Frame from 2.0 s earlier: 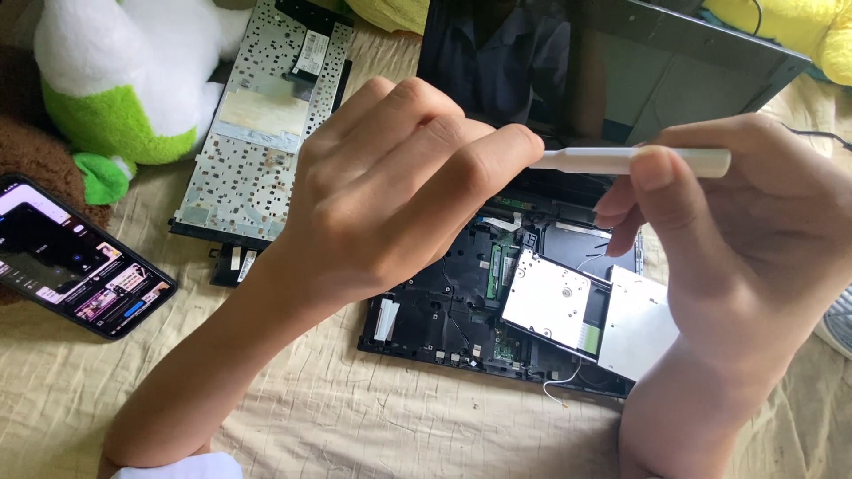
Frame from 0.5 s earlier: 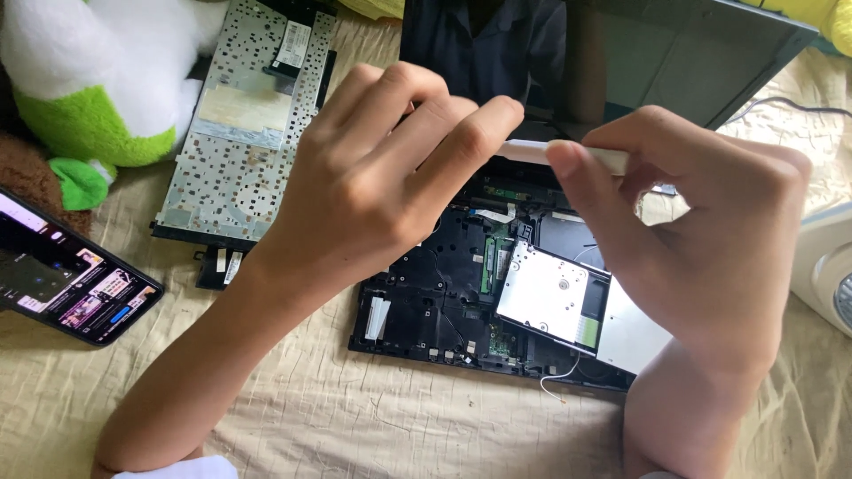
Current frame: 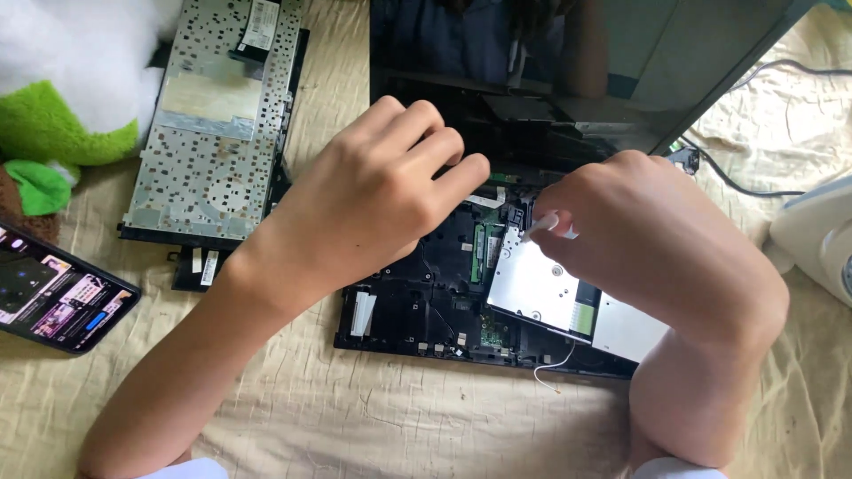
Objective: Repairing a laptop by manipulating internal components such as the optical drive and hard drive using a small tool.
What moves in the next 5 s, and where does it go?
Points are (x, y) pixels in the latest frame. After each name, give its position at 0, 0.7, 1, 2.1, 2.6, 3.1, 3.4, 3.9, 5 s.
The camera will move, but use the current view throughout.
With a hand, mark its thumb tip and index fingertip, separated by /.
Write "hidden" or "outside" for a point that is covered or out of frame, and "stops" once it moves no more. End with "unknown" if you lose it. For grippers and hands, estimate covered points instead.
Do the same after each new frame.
small white screwdriver: (543, 226) (533, 211) (533, 211) (520, 228) (517, 229) (518, 224) (520, 223) (524, 219) (539, 213)
left hand: (435, 149)/(462, 166) (419, 158)/(452, 171) (416, 159)/(450, 171) (424, 167)/(449, 178) (519, 245)/(520, 180) (546, 231)/(512, 147) (545, 225)/(514, 150) (528, 225)/(530, 143) (545, 229)/(536, 144)
right hand: (584, 232)/(598, 241) (566, 195)/(585, 196) (566, 198)/(582, 199) (514, 219)/(589, 226) (523, 177)/(566, 221) (525, 172)/(568, 226) (523, 176)/(563, 224) (528, 184)/(582, 223) (563, 210)/(590, 229)

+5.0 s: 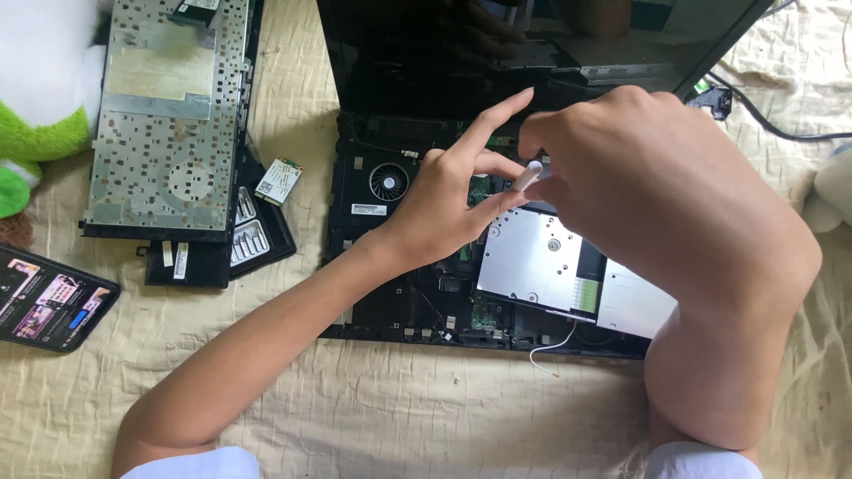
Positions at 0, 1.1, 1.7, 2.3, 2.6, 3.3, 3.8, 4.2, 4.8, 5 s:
small white screwdriver: (527, 177) (470, 198) (480, 182) (514, 173) (532, 162) (614, 150) (630, 173) (807, 189) (748, 246) (761, 220)
silver optical drive: (594, 271) (594, 271) (594, 271) (594, 271) (594, 271) (594, 271) (594, 271) (594, 271) (600, 264) (611, 249)
left hand: (537, 195)/(522, 93) (505, 205)/(497, 84) (516, 200)/(491, 78) (508, 204)/(498, 196) (518, 234)/(515, 172) (506, 255)/(498, 185) (533, 312)/(534, 247) (528, 321)/(537, 247) (503, 311)/(542, 215) (502, 300)/(539, 209)
right hand: (555, 172)/(587, 193) (515, 196)/(517, 202) (513, 189)/(527, 195) (544, 166)/(567, 202) (541, 163)/(623, 197) (621, 142)/(652, 174) (655, 168)/(664, 179) (850, 172)/(835, 163) (710, 265)/(693, 235) (731, 235)/(712, 192)

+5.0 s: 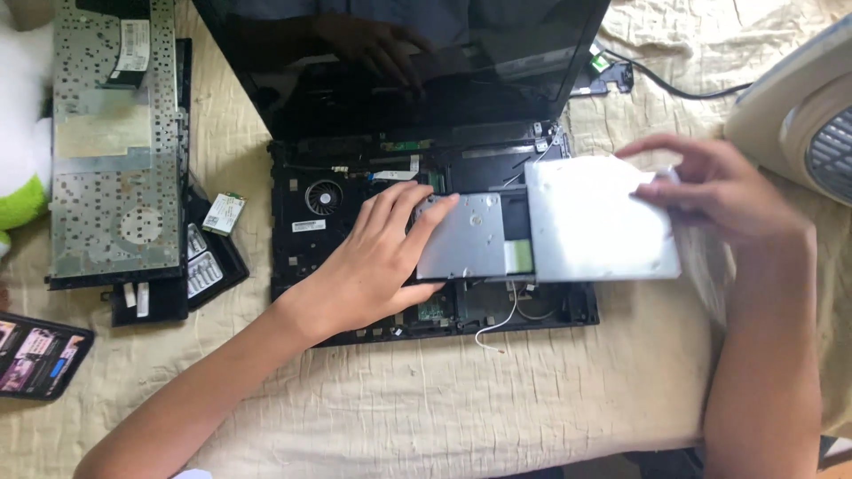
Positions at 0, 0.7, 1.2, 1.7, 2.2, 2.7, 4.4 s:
small white screwdriver: (666, 177) (562, 122) (445, 61) (378, 130) (368, 165) (396, 108) (313, 306)
silver optical drive: (535, 226) (480, 141) (432, 288) (396, 376) (372, 426) (422, 336) (408, 417)
left hand: (442, 289)/(453, 199) (212, 229)/(173, 203) outside/(273, 477) outside outside outside/(276, 471) (210, 399)/(273, 422)
right hand: (642, 196)/(621, 159) outside (418, 64)/(407, 75) (342, 150)/(337, 162) (330, 190)/(321, 199) (364, 127)/(360, 136) (262, 344)/(283, 357)

